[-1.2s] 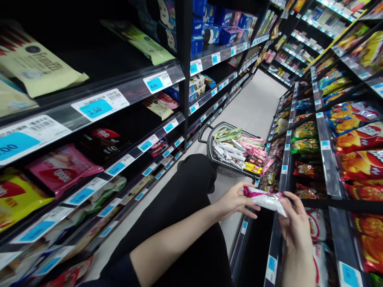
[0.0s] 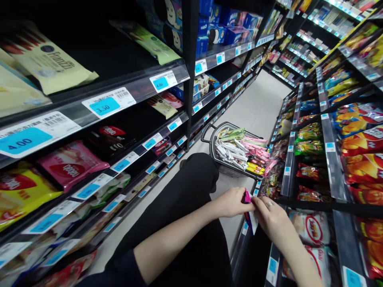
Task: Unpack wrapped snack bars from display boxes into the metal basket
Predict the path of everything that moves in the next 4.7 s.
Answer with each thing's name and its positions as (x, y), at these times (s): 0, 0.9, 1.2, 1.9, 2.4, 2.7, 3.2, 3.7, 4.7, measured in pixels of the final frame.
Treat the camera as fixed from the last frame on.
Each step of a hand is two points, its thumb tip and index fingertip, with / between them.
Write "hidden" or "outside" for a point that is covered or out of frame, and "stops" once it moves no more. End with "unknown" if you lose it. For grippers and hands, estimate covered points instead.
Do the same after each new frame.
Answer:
purple and pink wrapped snack bar: (250, 210) (249, 196) (247, 194) (246, 191) (243, 189) (244, 192) (250, 197) (261, 200) (255, 193)
left hand: (254, 208)/(245, 201) (251, 192)/(248, 189) (249, 191)/(247, 188) (242, 184)/(244, 184) (239, 178)/(241, 180) (246, 184)/(241, 188) (248, 177)/(244, 187) (249, 178)/(242, 190) (247, 178)/(240, 187)
right hand: (258, 206)/(251, 198) (256, 199)/(249, 190) (250, 193)/(249, 192) (250, 187)/(249, 193) (252, 180)/(249, 190) (250, 183)/(250, 196) (260, 196)/(263, 203) (280, 202)/(276, 206) (270, 195)/(268, 200)

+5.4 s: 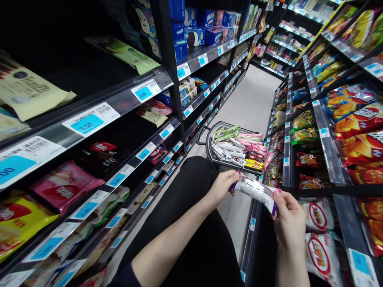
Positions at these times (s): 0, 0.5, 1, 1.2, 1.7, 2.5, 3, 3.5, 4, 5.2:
purple and pink wrapped snack bar: (255, 191) (258, 193) (257, 192) (258, 192) (259, 193) (257, 188) (256, 184) (254, 183) (251, 182) hidden
left hand: (243, 173)/(239, 184) (244, 173)/(237, 184) (243, 172)/(237, 184) (243, 172)/(238, 184) (243, 173)/(237, 184) (236, 168)/(240, 173) (240, 171)/(238, 170) (238, 170)/(236, 171) (236, 169)/(235, 172) (167, 153)/(165, 150)
right hand: (274, 192)/(273, 195) (279, 193)/(278, 197) (278, 193)/(277, 198) (279, 194)/(277, 197) (279, 194)/(278, 196) (279, 209)/(276, 206) (272, 197)/(280, 192) (270, 196)/(275, 194) (268, 190)/(271, 192) unknown

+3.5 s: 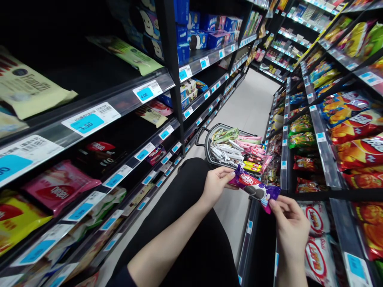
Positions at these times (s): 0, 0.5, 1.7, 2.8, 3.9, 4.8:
purple and pink wrapped snack bar: (254, 187) (250, 185) hidden (236, 155) stops
display box of purple snack bars: (157, 155) (157, 155) (159, 150) (160, 156) (194, 136) (173, 240)
left hand: (238, 172)/(235, 174) (236, 172)/(235, 174) (166, 154)/(164, 150) (159, 159)/(157, 155) (212, 141)/(211, 140) (220, 259)/(221, 259)

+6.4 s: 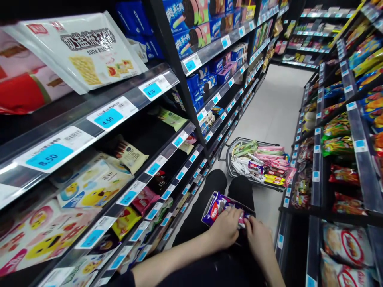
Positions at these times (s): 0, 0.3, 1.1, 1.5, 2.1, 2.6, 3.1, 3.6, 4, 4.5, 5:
purple and pink wrapped snack bar: (241, 221) (248, 216) (250, 221) (249, 224) (249, 228) (243, 231) (237, 243) (237, 246) (237, 250) (237, 246) (235, 244)
left hand: (238, 231)/(245, 217) (245, 231)/(247, 212) (249, 222)/(252, 220) (250, 221)/(251, 220) (243, 231)/(247, 224) (239, 218)/(242, 225) (234, 225)/(236, 234) (221, 239)/(228, 238) (225, 235)/(222, 245) (218, 236)/(215, 241) (220, 235)/(218, 243)
right hand: (245, 217)/(245, 225) (259, 215)/(253, 226) (261, 225)/(258, 237) (257, 222)/(255, 224) (262, 224)/(257, 228) (261, 224)/(257, 229) (252, 230)/(250, 238) (257, 236)/(255, 247) (260, 241)/(257, 250) (262, 243)/(257, 246) (257, 232)/(253, 238)

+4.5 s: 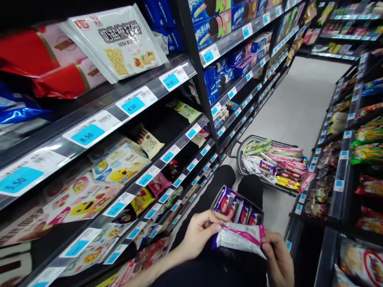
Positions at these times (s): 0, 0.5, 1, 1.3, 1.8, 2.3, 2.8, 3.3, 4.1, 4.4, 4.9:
purple and pink wrapped snack bar: (239, 238) (237, 236) (243, 249) (249, 245) (242, 245) (243, 252) (247, 260) (243, 266) (227, 236) (243, 215) (268, 172)
left hand: (222, 226)/(219, 229) (223, 224)/(221, 232) (233, 248)/(233, 246) (246, 237)/(250, 240) (250, 228)/(239, 232) (251, 238)/(234, 241) (234, 265)/(226, 248) (225, 257)/(224, 250) (217, 231)/(214, 235) (228, 226)/(229, 229) (235, 202)/(239, 197)
right hand: (265, 240)/(260, 242) (261, 229)/(257, 235) (263, 237)/(261, 248) (264, 237)/(259, 243) (268, 242)/(262, 246) (265, 236)/(262, 247) (265, 236)/(268, 248) (274, 259)/(273, 261) (254, 236)/(254, 229) (273, 215)/(261, 211) (273, 172)/(273, 173)

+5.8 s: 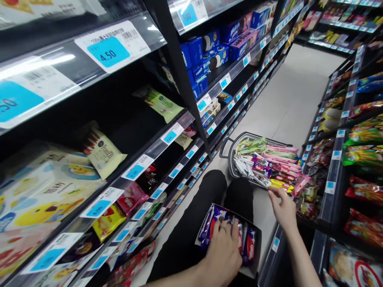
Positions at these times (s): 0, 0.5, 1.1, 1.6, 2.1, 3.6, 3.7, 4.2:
display box of purple snack bars: (229, 238) (227, 254) stops
purple and pink wrapped snack bar: hidden (240, 251) (247, 269) (239, 250) (235, 249) (236, 265) (234, 268) (231, 275)
left hand: (240, 249)/(237, 223) (224, 268)/(236, 249) (241, 281)/(245, 261) (229, 265)/(236, 249) (225, 248)/(229, 242) (227, 269)/(235, 257) (225, 266)/(233, 259) (222, 265)/(232, 254)
right hand: (269, 189)/(267, 190) (252, 253)/(256, 237) (247, 274)/(252, 254) (244, 255)/(243, 239) (239, 249)/(239, 261) (247, 255)/(242, 260) (247, 256)/(242, 258) (251, 255)/(246, 252)

